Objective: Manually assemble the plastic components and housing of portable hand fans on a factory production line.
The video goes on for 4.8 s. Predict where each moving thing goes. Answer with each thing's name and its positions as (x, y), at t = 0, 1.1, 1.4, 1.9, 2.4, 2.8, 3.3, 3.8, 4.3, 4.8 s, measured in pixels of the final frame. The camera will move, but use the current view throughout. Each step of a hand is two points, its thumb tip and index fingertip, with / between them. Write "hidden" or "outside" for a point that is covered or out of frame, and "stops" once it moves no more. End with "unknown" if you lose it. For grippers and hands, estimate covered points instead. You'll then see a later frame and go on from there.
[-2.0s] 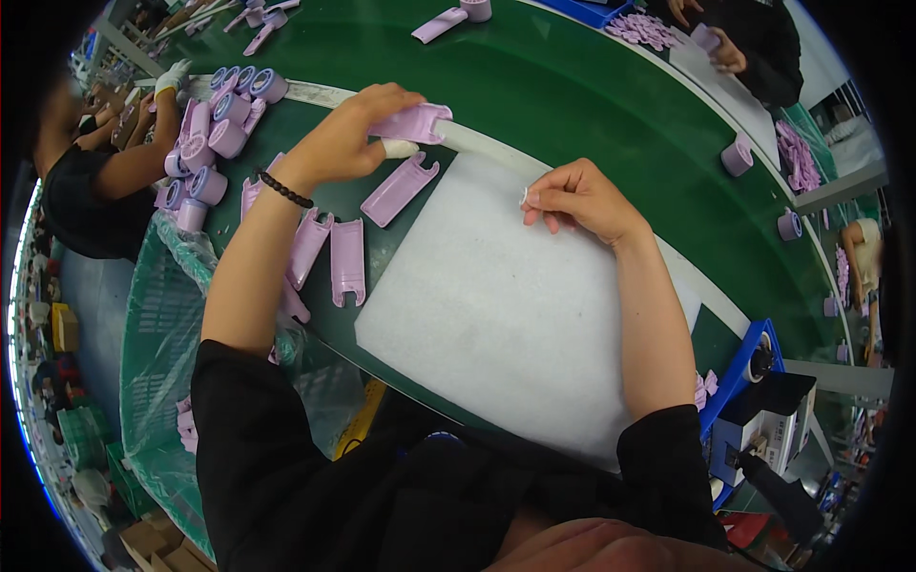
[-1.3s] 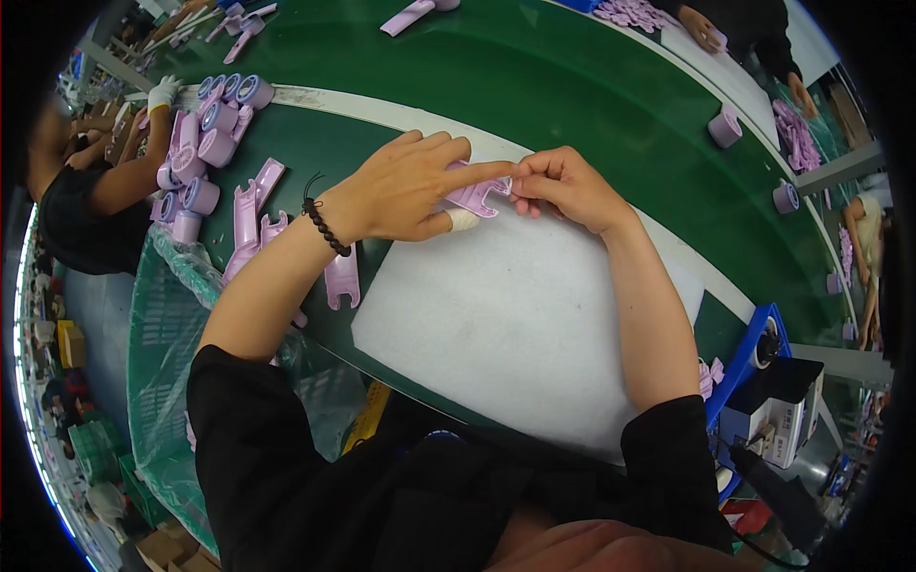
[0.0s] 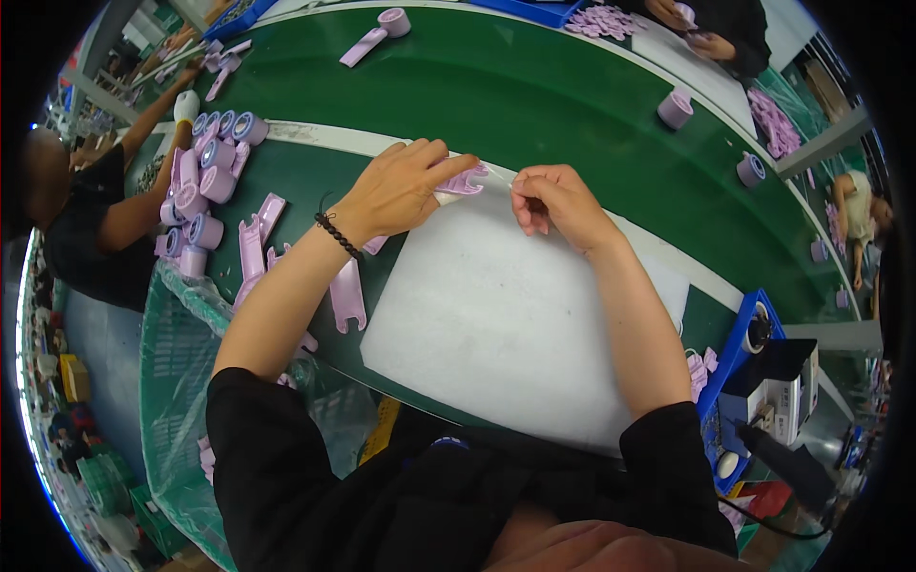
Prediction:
pink fan handle shell: (459, 180) (638, 251) (616, 233) (612, 232) (614, 240) (615, 233) (616, 223) (615, 209) (611, 203) (608, 197)
thin white stretchy strand: (504, 180) (619, 238) (646, 254) (642, 264) (642, 268) (645, 265) (643, 264) (640, 259) (632, 252) (629, 253)
left hand: (424, 182)/(468, 159) (612, 233)/(652, 246) (601, 223)/(635, 234) (599, 221)/(629, 234) (600, 227)/(631, 240) (600, 221)/(634, 216) (606, 210)/(630, 210) (607, 188)/(637, 195) unknown
right hand: (522, 184)/(521, 207) (665, 274)/(675, 256) (651, 279)/(655, 260) (646, 288)/(647, 285) (646, 290)/(649, 279) (648, 287)/(647, 286) (647, 287)/(644, 296) (641, 291)/(637, 300) (629, 291)/(627, 299) (623, 295)/(619, 302)

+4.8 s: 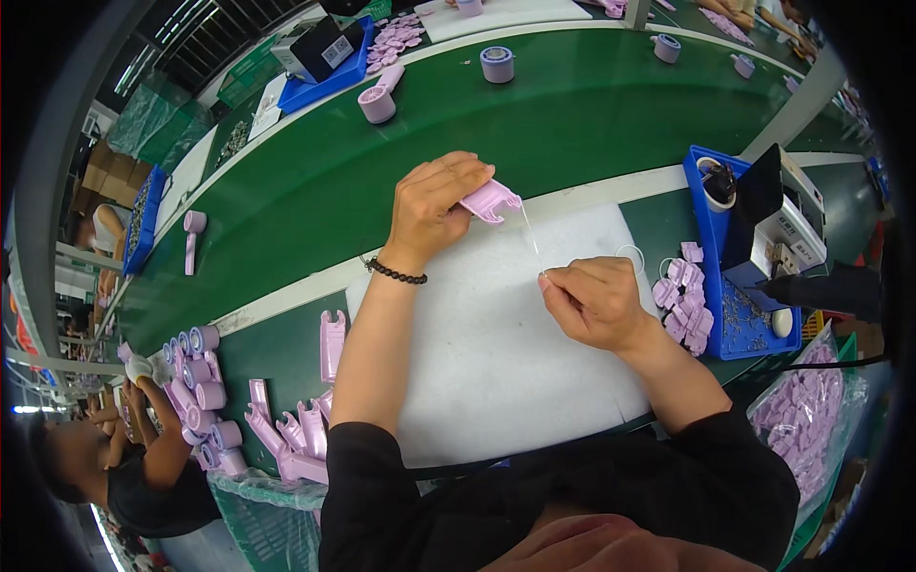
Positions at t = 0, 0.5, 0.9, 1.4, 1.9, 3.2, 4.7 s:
pink fan handle shell: (487, 200) (507, 196) (502, 190) (497, 195) (499, 198) (526, 246) (557, 268)
purple fan head: (497, 64) (497, 64) (497, 64) (497, 64) (497, 64) hidden (627, 226)
left hand: (467, 192)/(491, 175) (477, 193)/(507, 172) (477, 188)/(506, 166) (473, 196)/(502, 174) (471, 195)/(497, 175) (524, 229)/(521, 224) (556, 247)/(574, 241)
right hand: (555, 277)/(555, 287) (551, 282)/(551, 289) (551, 278)/(545, 278) (551, 269)/(547, 266) (553, 262)/(549, 260) (484, 66)/(466, 54) (600, 243)/(627, 174)

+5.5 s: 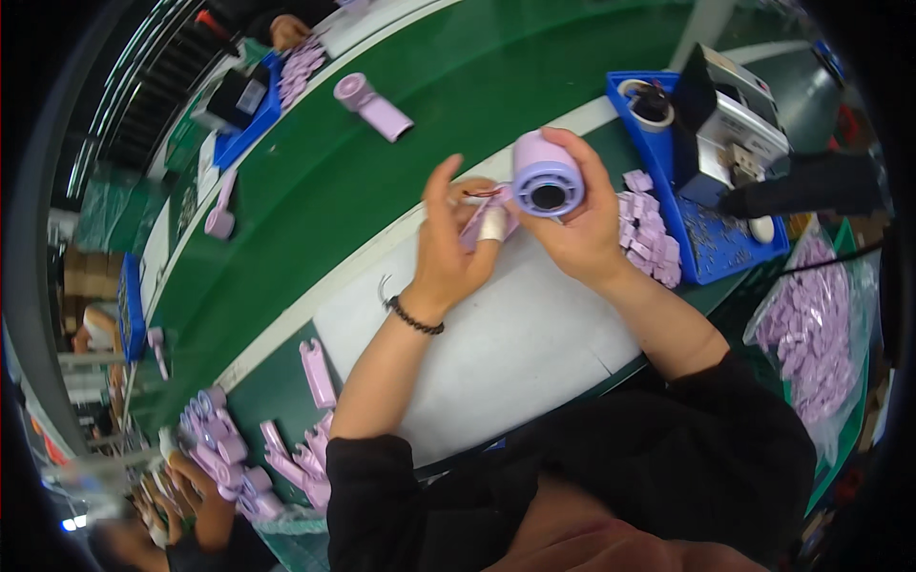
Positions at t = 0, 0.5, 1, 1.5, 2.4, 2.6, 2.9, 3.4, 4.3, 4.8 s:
pink fan handle shell: (484, 225) (493, 247) (501, 270) (523, 273) (534, 277) (532, 277) (531, 283) (526, 283) (539, 288) (541, 287)
purple fan head: (545, 174) (526, 214) (520, 184) (546, 193) (555, 195) (554, 193) (550, 192) (514, 190) (528, 203) (533, 203)
small pink hinge cover: hidden hidden hidden (612, 229) (559, 235) (533, 238) (535, 243) (524, 240) (537, 247) (542, 248)
black electric screwdriver: (809, 186) (809, 186) (809, 186) (809, 186) (809, 186) (809, 186) (809, 186) (809, 186) (848, 172) (781, 122)
left hand: (491, 216)/(482, 176) (466, 248)/(473, 222) (485, 234)/(494, 202) (514, 249)/(530, 229) (518, 267)/(513, 201) (520, 267)/(516, 196) (523, 249)/(515, 189) (523, 233)/(521, 190) (533, 241)/(510, 180) (534, 243)/(515, 180)
right hand: (508, 218)/(529, 142) (515, 229)/(511, 178) (514, 222)/(524, 144) (632, 241)/(610, 207) (573, 253)/(563, 228) (557, 237)/(543, 222) (551, 238)/(534, 222) (824, 259)/(833, 233) (850, 164)/(830, 116) (780, 84)/(765, 76)

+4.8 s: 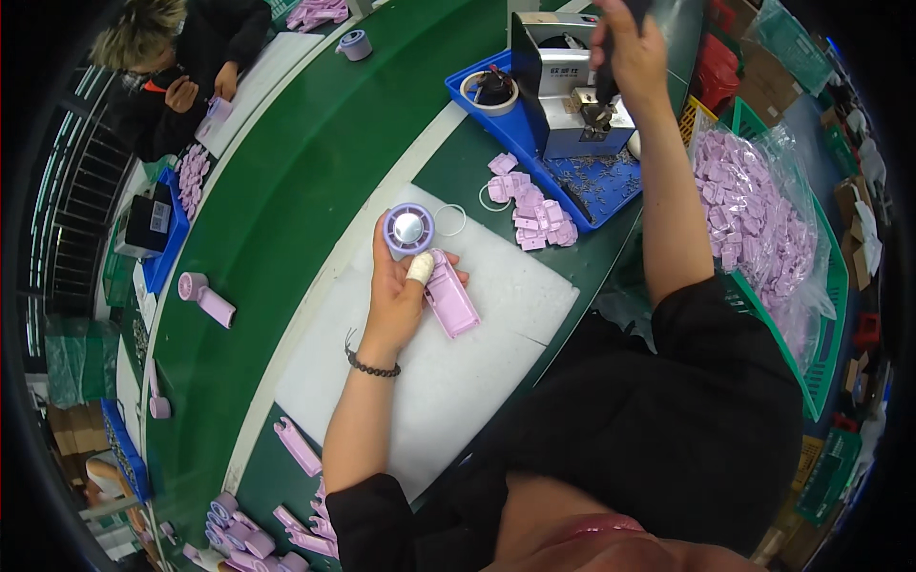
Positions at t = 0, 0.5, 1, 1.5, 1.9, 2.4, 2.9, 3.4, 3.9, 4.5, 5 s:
pink fan handle shell: (449, 297) (464, 296) (467, 297) (468, 300) (463, 293) (431, 270) (384, 234) (307, 119) (257, 159) stops
purple fan head: (408, 229) (422, 222) (424, 221) (422, 223) (424, 220) (378, 209) (324, 202) (274, 117) (231, 150) stops
small pink hinge cover: (435, 263) (448, 261) (451, 263) (451, 274) (446, 257) (413, 239) (357, 216) (294, 117) (246, 155) stops
black electric screwdriver: (615, 43) (536, 165) (508, 194) (452, 210) (548, 156) (626, 97) stops
left hand: (428, 262)/(392, 213) (426, 262)/(399, 211) (428, 264)/(406, 210) (422, 272)/(404, 216) (426, 263)/(405, 208) (394, 248)/(338, 206) (349, 242)/(308, 214) (361, 236)/(346, 206) (370, 232)/(367, 215) (365, 247)/(369, 227) (359, 252)/(365, 233)
right hand: (602, 7)/(587, 7) (588, 214)/(459, 146) (560, 250)/(439, 171) (440, 289)/(384, 224) (573, 192)/(472, 126) (447, 285)/(442, 268) (394, 239)/(407, 247) (294, 111)/(302, 110) (193, 245)/(189, 254) (209, 387)/(214, 390) (269, 391)/(259, 392)

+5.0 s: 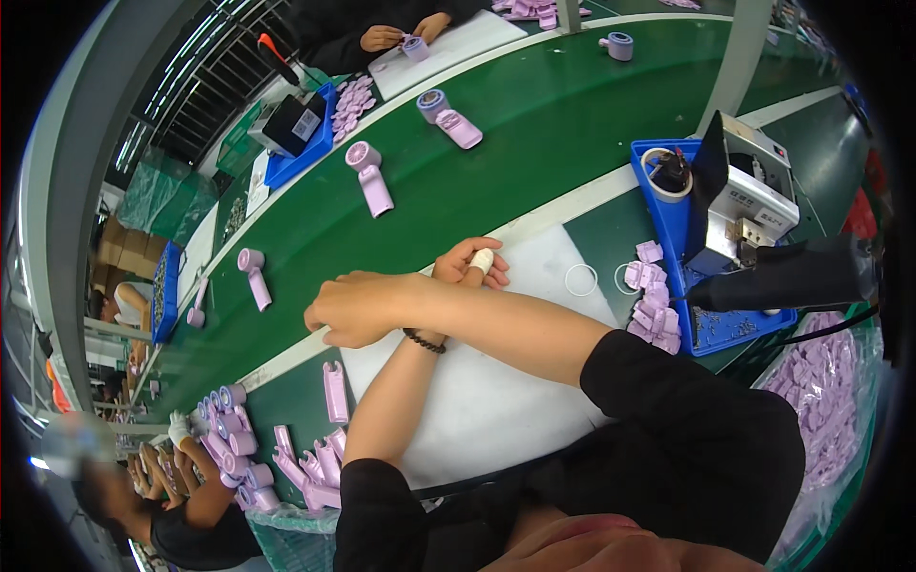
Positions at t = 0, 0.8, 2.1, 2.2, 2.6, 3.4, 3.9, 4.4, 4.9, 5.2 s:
pink fan handle shell: (336, 392) (331, 388) (482, 271) (481, 276) (479, 282) (498, 276) (468, 273) (514, 320) (509, 307) (497, 287)
purple fan head: (620, 46) (620, 46) (620, 46) (620, 46) (620, 46) (531, 52) (381, 164) (516, 254) (531, 260) (527, 250)
left hand: (484, 262)/(498, 249) (334, 393)/(315, 367) (475, 263)/(469, 234) (472, 261)/(466, 233) (485, 267)/(478, 233) (499, 279)/(510, 245) (470, 260)/(483, 232) (511, 317)/(537, 300) (512, 306)/(525, 295) (508, 296)/(517, 278)
right hand: (339, 339)/(329, 333) (301, 323)/(289, 326) (296, 279)/(287, 268) (287, 287)/(274, 269) (335, 126)/(326, 104) (546, 55)/(573, 49) (525, 101)/(510, 98) (521, 275)/(539, 208) (522, 285)/(534, 222) (528, 276)/(541, 217)

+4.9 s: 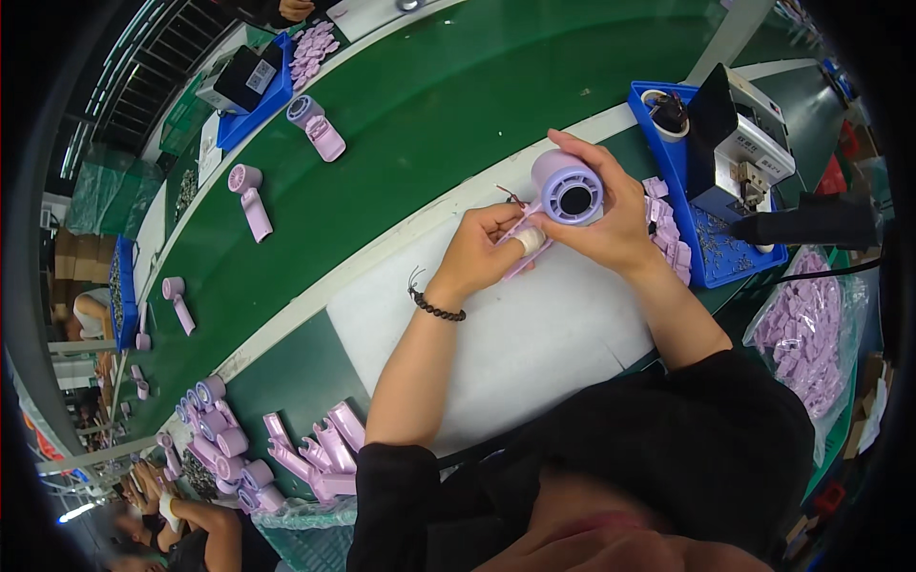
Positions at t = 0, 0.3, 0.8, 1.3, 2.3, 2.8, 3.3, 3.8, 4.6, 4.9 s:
pink fan handle shell: (524, 243) (511, 221) (530, 241) (531, 247) (533, 255) (540, 258) (537, 251) (542, 254) (535, 260) (535, 279)
purple fan head: (567, 187) (563, 176) (565, 189) (556, 204) (554, 178) (559, 184) (555, 178) (561, 179) (540, 174) (509, 190)
small pink hinge cover: hidden hidden hidden hidden hidden (645, 174) (616, 249) (572, 222) (532, 221) (527, 247)
left hand: (527, 241)/(539, 229) (522, 230)/(531, 211) (512, 211)/(519, 190) (521, 234)/(522, 217) (522, 235)/(536, 214) (525, 242)/(542, 216) (527, 247)/(544, 219) (523, 245)/(537, 206) (522, 246)/(511, 188) (519, 223)/(513, 185)
right hand: (542, 217)/(559, 150) (544, 209)/(561, 145) (549, 214)/(575, 162) (553, 218)/(564, 197) (635, 184)/(630, 136) (658, 191)/(647, 176) (634, 262)/(626, 250) (595, 239)/(582, 212) (557, 221)/(535, 210) (546, 231)/(513, 201)

